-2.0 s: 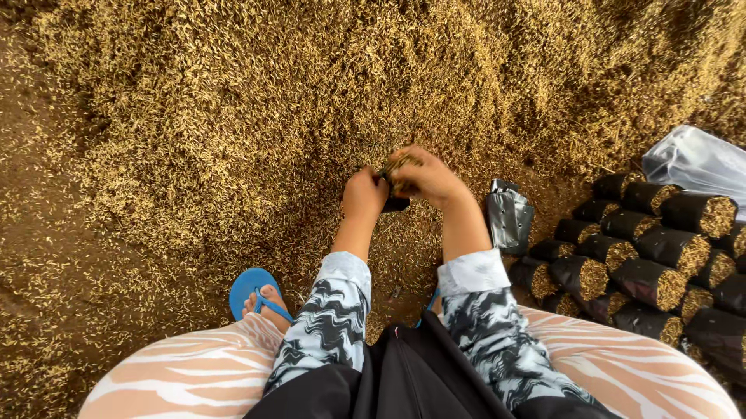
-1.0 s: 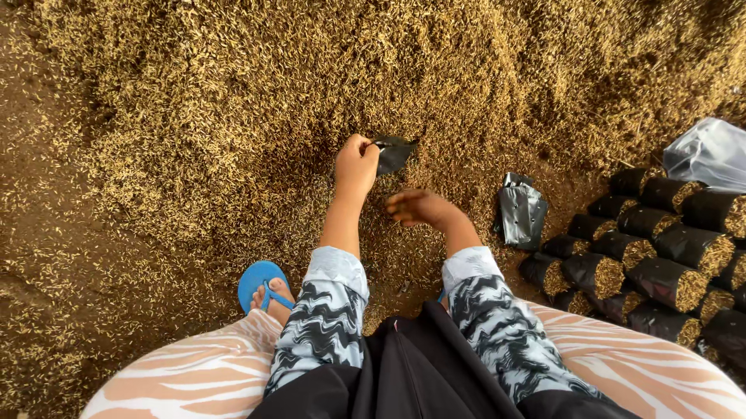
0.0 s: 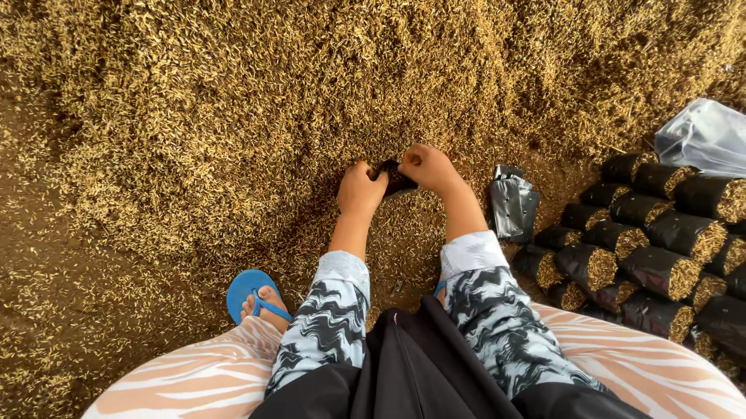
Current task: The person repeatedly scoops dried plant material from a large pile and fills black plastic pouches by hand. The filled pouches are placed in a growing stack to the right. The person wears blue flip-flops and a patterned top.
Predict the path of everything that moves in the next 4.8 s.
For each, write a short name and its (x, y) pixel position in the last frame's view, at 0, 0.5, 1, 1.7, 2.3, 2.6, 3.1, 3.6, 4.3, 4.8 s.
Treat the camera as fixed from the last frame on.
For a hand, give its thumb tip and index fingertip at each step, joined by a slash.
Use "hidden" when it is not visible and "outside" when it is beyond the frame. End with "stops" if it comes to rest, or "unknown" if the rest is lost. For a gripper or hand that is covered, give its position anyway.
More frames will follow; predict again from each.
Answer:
left hand: (383, 177)/(370, 179) (381, 183)/(367, 178) (382, 174)/(371, 178) (381, 179)/(377, 176) (371, 176)/(368, 172) (371, 177)/(369, 174) (372, 177)/(366, 175) (382, 193)/(369, 199) (388, 191)/(386, 193) (386, 193)/(384, 197)
right hand: (400, 167)/(406, 159) (412, 131)/(427, 111) (404, 142)/(407, 118) (409, 164)/(402, 153) (429, 137)/(433, 132) (412, 137)/(413, 121) (401, 161)/(406, 147) (416, 150)/(420, 142) (407, 201)/(389, 182) (404, 201)/(393, 186)

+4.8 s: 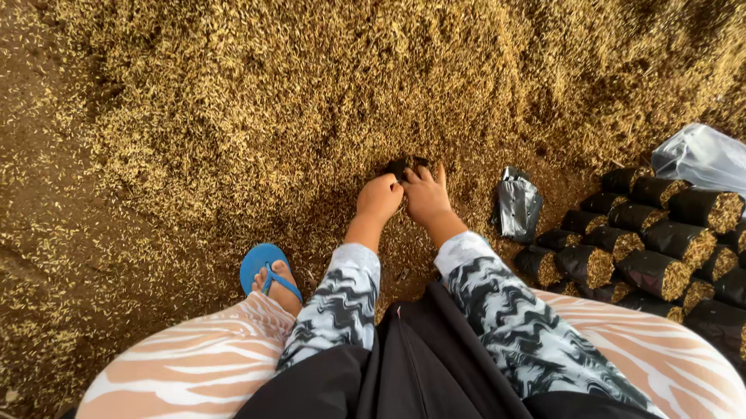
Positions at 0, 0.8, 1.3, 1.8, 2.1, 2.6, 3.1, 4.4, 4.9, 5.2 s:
black plastic pouch: (404, 171) (420, 169) (411, 169) (415, 167) (414, 167) (413, 171) (411, 172) (413, 178) (416, 173) (413, 172)
left hand: (396, 186)/(394, 191) (413, 164)/(407, 152) (399, 184)/(391, 181) (398, 161)/(397, 162) (396, 161)/(393, 162) (400, 178)/(392, 185) (394, 174)/(386, 178) (400, 164)/(393, 163) (399, 165)/(393, 167) (404, 172)/(389, 168)
right hand: (412, 196)/(402, 180) (417, 178)/(428, 191) (430, 173)/(434, 159) (407, 204)/(405, 168) (403, 198)/(401, 165) (426, 169)/(431, 170) (447, 161)/(457, 161) (420, 169)/(410, 158) (409, 204)/(404, 174) (432, 153)/(421, 148)

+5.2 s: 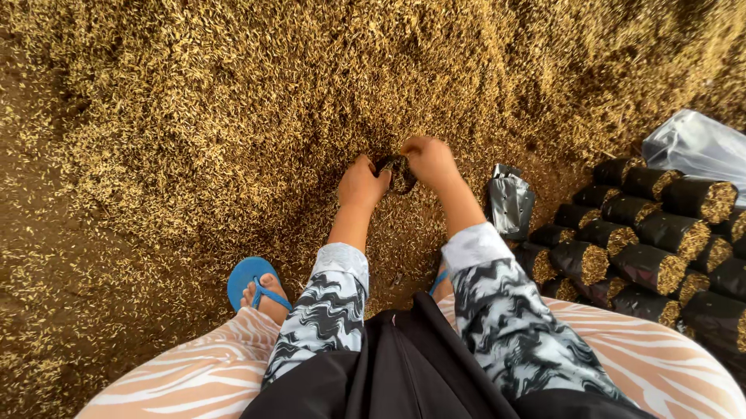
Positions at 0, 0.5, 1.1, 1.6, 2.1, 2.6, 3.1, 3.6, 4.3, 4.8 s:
left hand: (386, 175)/(371, 171) (385, 185)/(370, 188) (388, 185)/(375, 188) (380, 165)/(377, 159) (383, 160)/(379, 162) (382, 181)/(369, 187) (374, 182)/(363, 185) (370, 180)/(361, 187) (373, 180)/(362, 187) (375, 180)/(370, 183)
right hand: (412, 154)/(402, 150) (377, 140)/(392, 109) (398, 154)/(394, 140) (403, 205)/(392, 187) (391, 202)/(383, 171) (387, 180)/(408, 173) (400, 153)/(371, 144) (402, 187)/(400, 143) (405, 140)/(402, 135) (400, 183)/(391, 168)

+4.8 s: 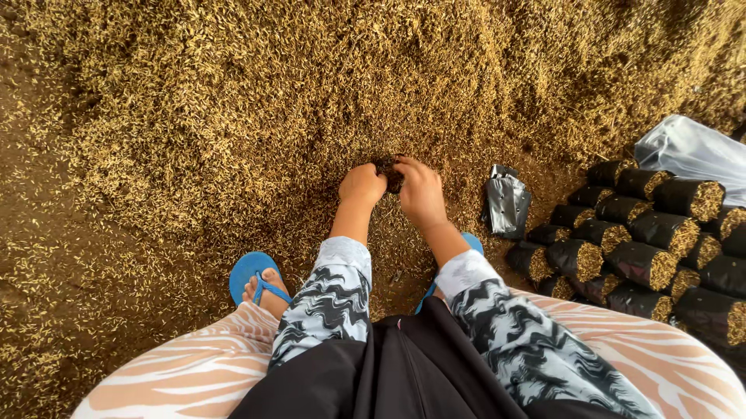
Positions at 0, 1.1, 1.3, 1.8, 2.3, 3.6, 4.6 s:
left hand: (381, 177)/(376, 180) (384, 176)/(371, 181) (383, 174)/(368, 175) (381, 175)/(370, 185) (380, 173)/(365, 172) (384, 171)/(375, 160) (393, 165)/(375, 151)
right hand: (406, 180)/(397, 166) (430, 170)/(431, 154) (426, 137)/(418, 118) (406, 181)/(406, 148) (415, 152)/(418, 145) (409, 176)/(410, 161) (401, 167)/(413, 158)

